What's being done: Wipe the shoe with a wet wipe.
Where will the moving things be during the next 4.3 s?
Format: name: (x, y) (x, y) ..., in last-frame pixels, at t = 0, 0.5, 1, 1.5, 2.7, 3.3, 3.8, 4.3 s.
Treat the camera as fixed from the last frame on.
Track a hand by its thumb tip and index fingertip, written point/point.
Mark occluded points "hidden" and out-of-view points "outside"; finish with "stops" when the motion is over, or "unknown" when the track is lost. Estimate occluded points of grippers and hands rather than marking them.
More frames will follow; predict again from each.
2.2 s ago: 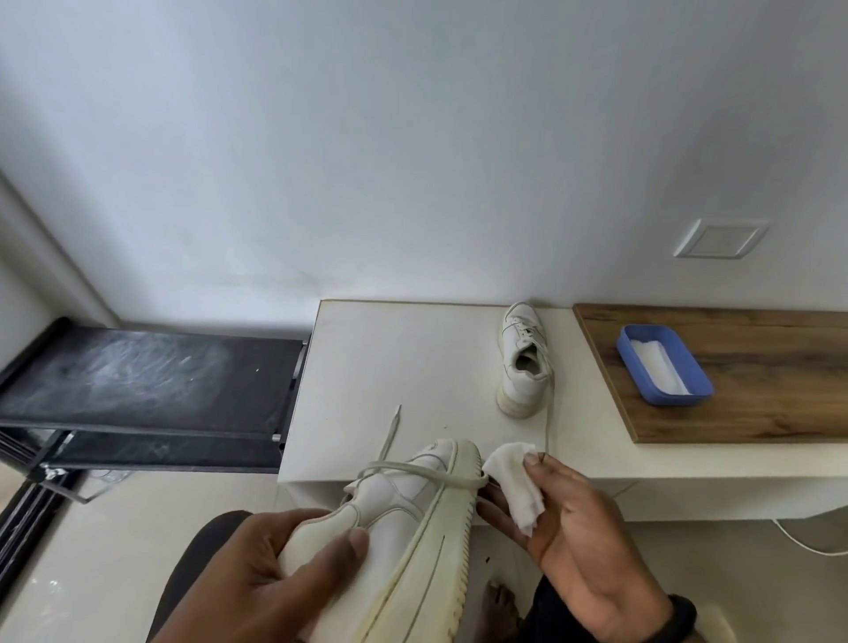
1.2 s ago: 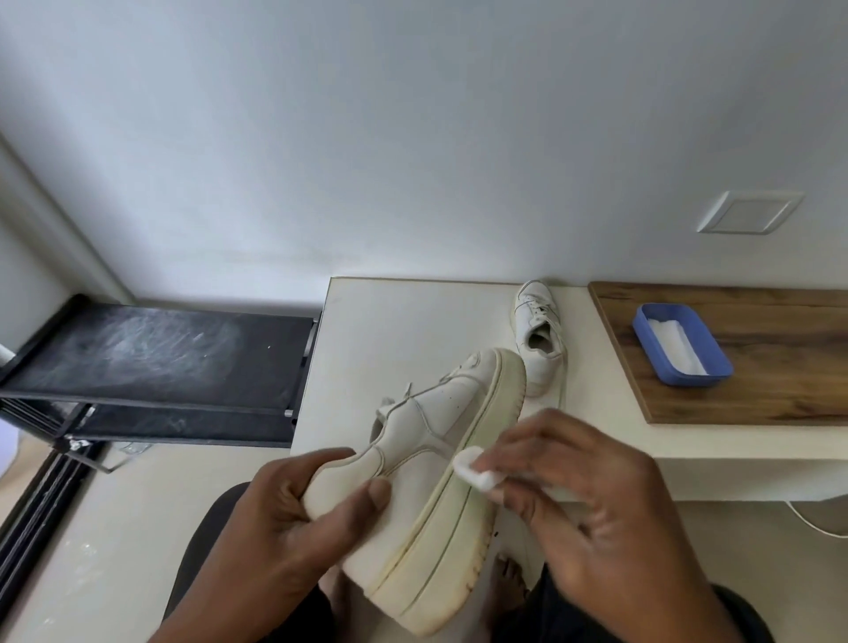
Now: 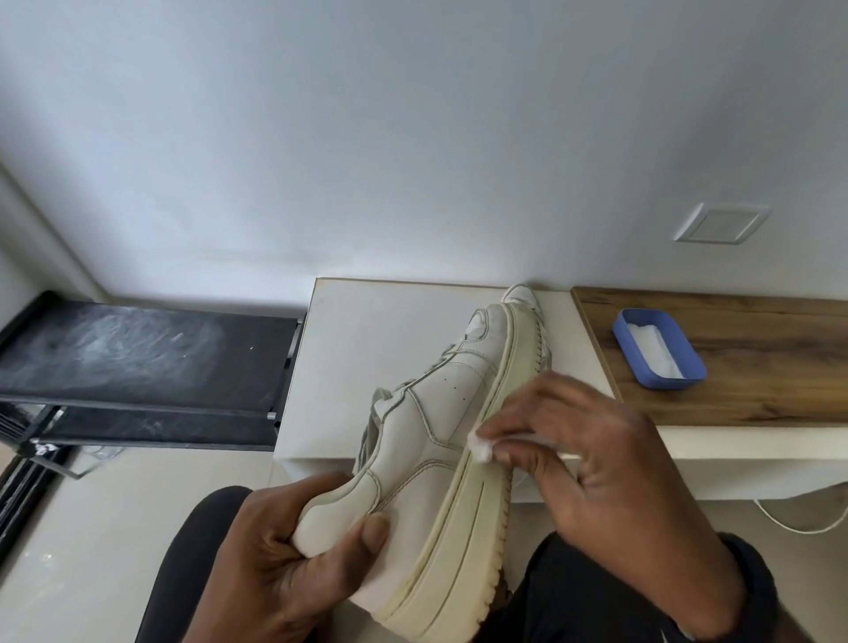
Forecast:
white wet wipe: (482, 445) (497, 430) hidden hidden hidden hidden hidden hidden
right hand: (491, 445)/(478, 437) (509, 436)/(497, 422) unknown

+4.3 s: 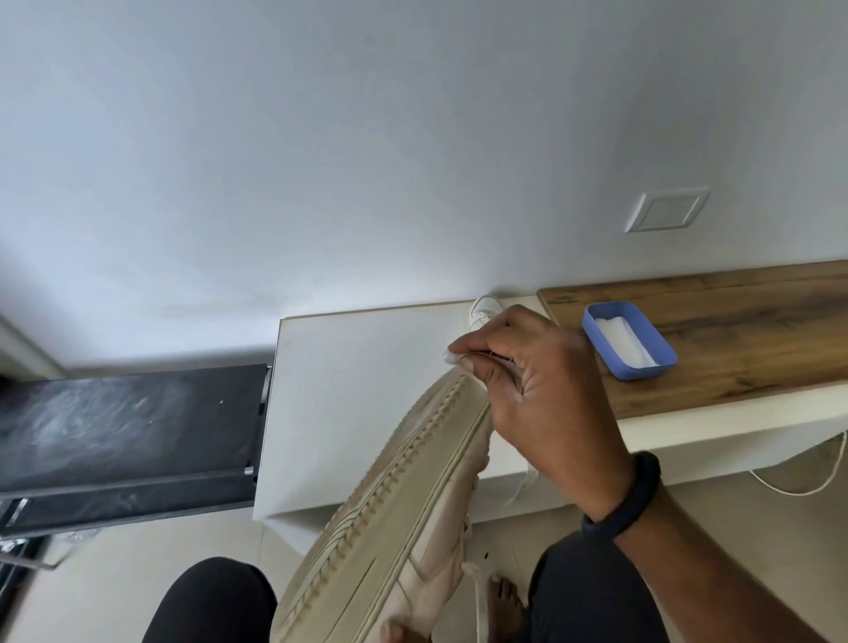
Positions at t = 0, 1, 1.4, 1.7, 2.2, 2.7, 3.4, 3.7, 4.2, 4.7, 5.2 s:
white sneaker: hidden hidden hidden (416, 456) (399, 459) (390, 476) (386, 476) (387, 480) (399, 470) (411, 489) (408, 488)
white wet wipe: hidden hidden hidden (375, 484) (352, 487) (354, 495) (390, 467) (397, 479) (396, 476) (398, 460) (401, 449)
white shoelace: hidden hidden hidden hidden hidden hidden (261, 539) (260, 519) (285, 459) (311, 458) (319, 436)

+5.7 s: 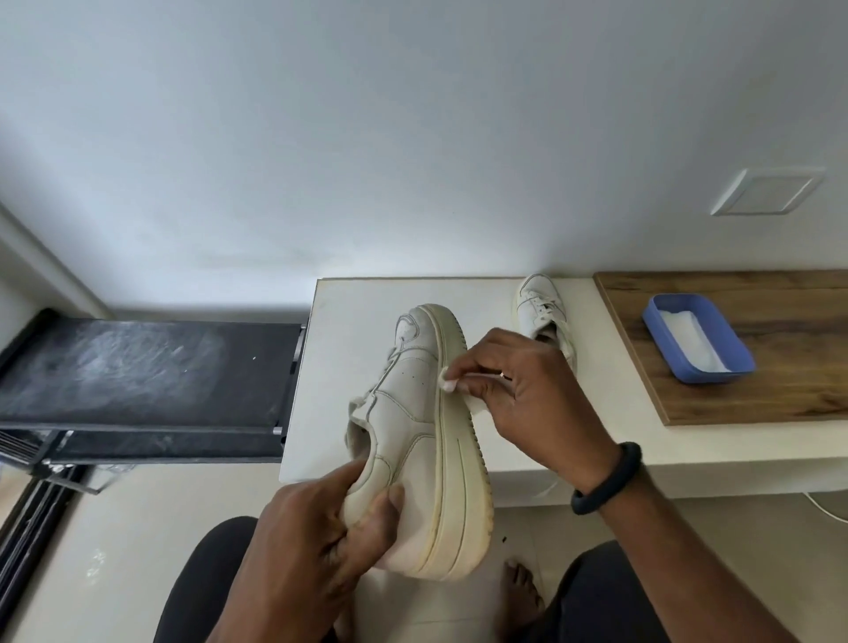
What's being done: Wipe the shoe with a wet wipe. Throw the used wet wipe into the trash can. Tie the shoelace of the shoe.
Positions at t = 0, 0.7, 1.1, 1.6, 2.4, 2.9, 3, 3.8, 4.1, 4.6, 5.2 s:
white sneaker: (421, 444) (425, 320) (440, 320) (439, 331) stops
white wet wipe: (452, 384) (474, 447) (484, 439) (526, 367) outside outside outside hidden hidden hidden hidden
white shoelace: (384, 371) (430, 289) (450, 293) (425, 429) stops
left hand: (404, 486)/(404, 489) (439, 352)/(429, 355) (466, 348)/(453, 350) (494, 369)/(487, 318) outside outside outside outside/(843, 642) (756, 543)/(768, 469) (662, 338)/(665, 249) (441, 324)/(428, 261)
right hand: (457, 382)/(444, 380) (466, 428)/(466, 426) (479, 418)/(479, 414) (530, 373)/(527, 363) outside outside outside outside (795, 568)/(833, 536) (707, 344)/(786, 279) (532, 317)/(561, 256)

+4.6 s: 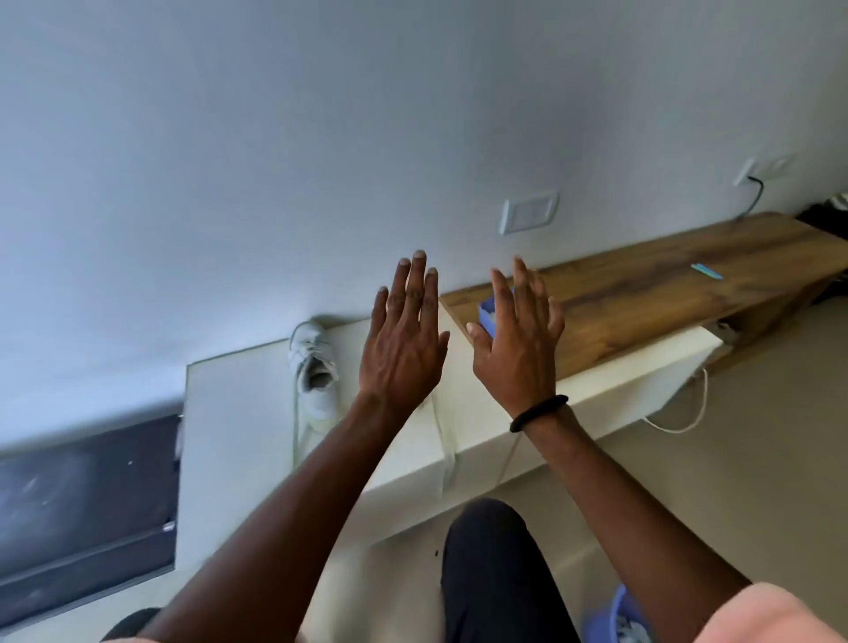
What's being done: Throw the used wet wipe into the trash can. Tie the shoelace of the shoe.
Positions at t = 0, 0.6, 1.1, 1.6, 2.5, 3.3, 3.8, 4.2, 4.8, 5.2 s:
white sneaker: (315, 375) (315, 375) (319, 371) (316, 416) (312, 422) (312, 414) stops
white shoelace: (299, 398) (299, 398) (304, 349) (304, 390) (299, 396) (290, 381) (313, 401) (311, 408) (308, 370) (303, 380)
left hand: (443, 332)/(422, 273) (293, 368)/(268, 321) (316, 412)/(315, 385) (314, 482)/(317, 443) (290, 412)/(293, 418) (186, 368)/(190, 368) (301, 427)/(307, 409) (293, 418)/(289, 421) (323, 390)/(324, 394) (303, 374)/(306, 374)
right hand: (473, 328)/(497, 275) (361, 342)/(367, 292) (326, 409)/(324, 385) (323, 473)/(324, 447) (317, 390)/(312, 396) (426, 305)/(422, 300) (376, 372)/(374, 355) (344, 403)/(343, 402) (316, 350)/(316, 355) (315, 372)/(326, 375)

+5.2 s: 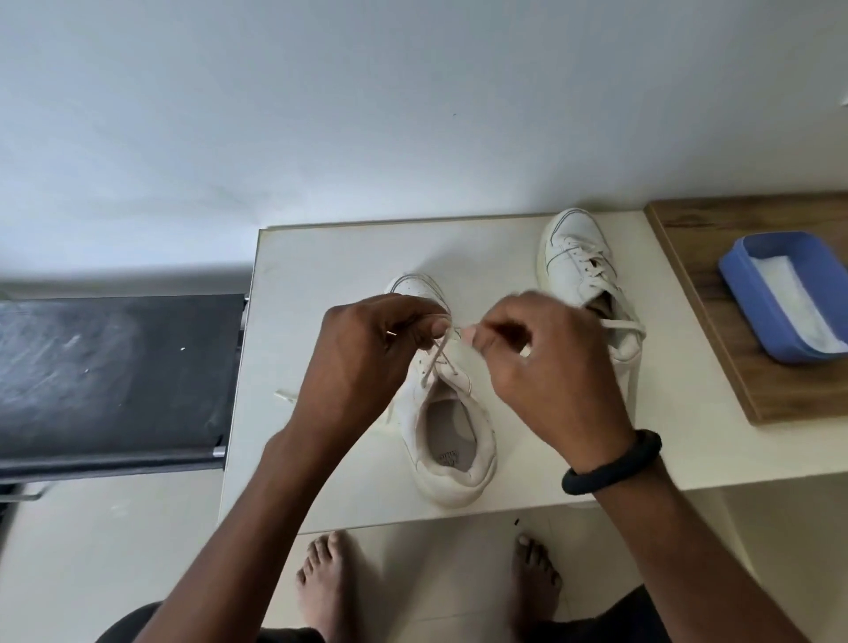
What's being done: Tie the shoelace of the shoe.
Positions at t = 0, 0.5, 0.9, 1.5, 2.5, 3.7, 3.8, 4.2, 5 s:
white shoelace: (444, 342) (442, 334) (449, 318) (465, 325) (441, 354) (445, 365) (440, 361) (441, 357) (423, 380)
left hand: (439, 321)/(443, 321) (408, 343)/(435, 342) (437, 367)/(441, 374) (421, 346)/(417, 343) (423, 337)/(427, 350) (420, 342)/(412, 357) (422, 343)/(413, 358) (432, 341)/(424, 362) (289, 397)/(288, 393)
right hand: (463, 325)/(480, 335) (457, 315)/(447, 320) (492, 267)/(484, 263) (679, 247)/(673, 241) (428, 377)/(444, 371) (639, 439)/(622, 387) (572, 377)/(576, 353) (440, 380)/(455, 371) (525, 365)/(533, 379)

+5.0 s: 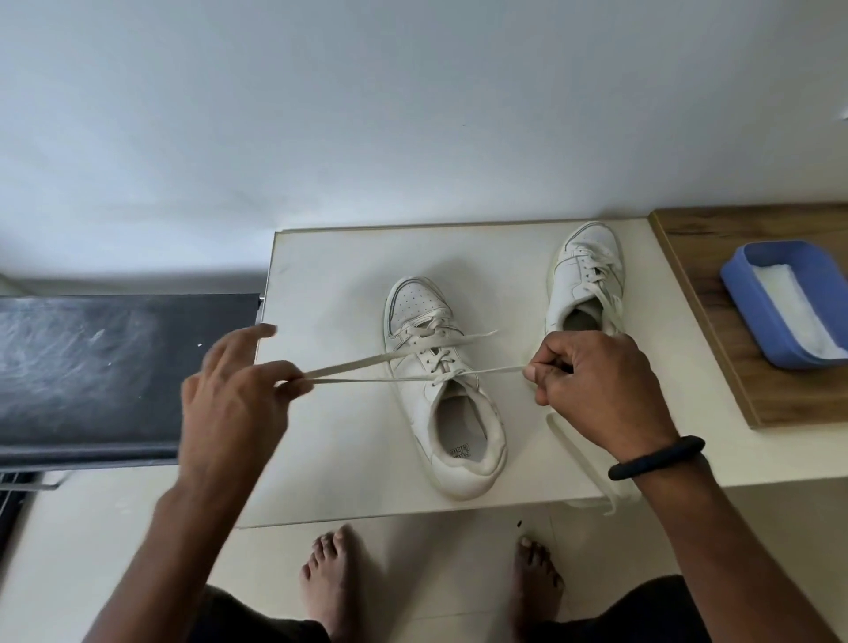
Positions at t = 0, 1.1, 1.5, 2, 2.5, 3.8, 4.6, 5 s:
white shoelace: (431, 377) (451, 381) (449, 386) (450, 382) (452, 374) (448, 362) (437, 371) (437, 367)
left hand: (303, 391)/(301, 387) (407, 377)/(413, 377) (399, 385)/(402, 390) (370, 326)/(386, 359) (437, 358)/(420, 353) (438, 358)/(437, 363) (424, 348)/(424, 366) (433, 353)/(425, 367)
right hand: (528, 364)/(536, 377) (532, 392)/(540, 406) (527, 379)/(538, 397) (582, 319)/(551, 335) (474, 352)/(459, 343) (459, 349)/(457, 351) (451, 374)/(459, 364) (438, 366)/(454, 365)

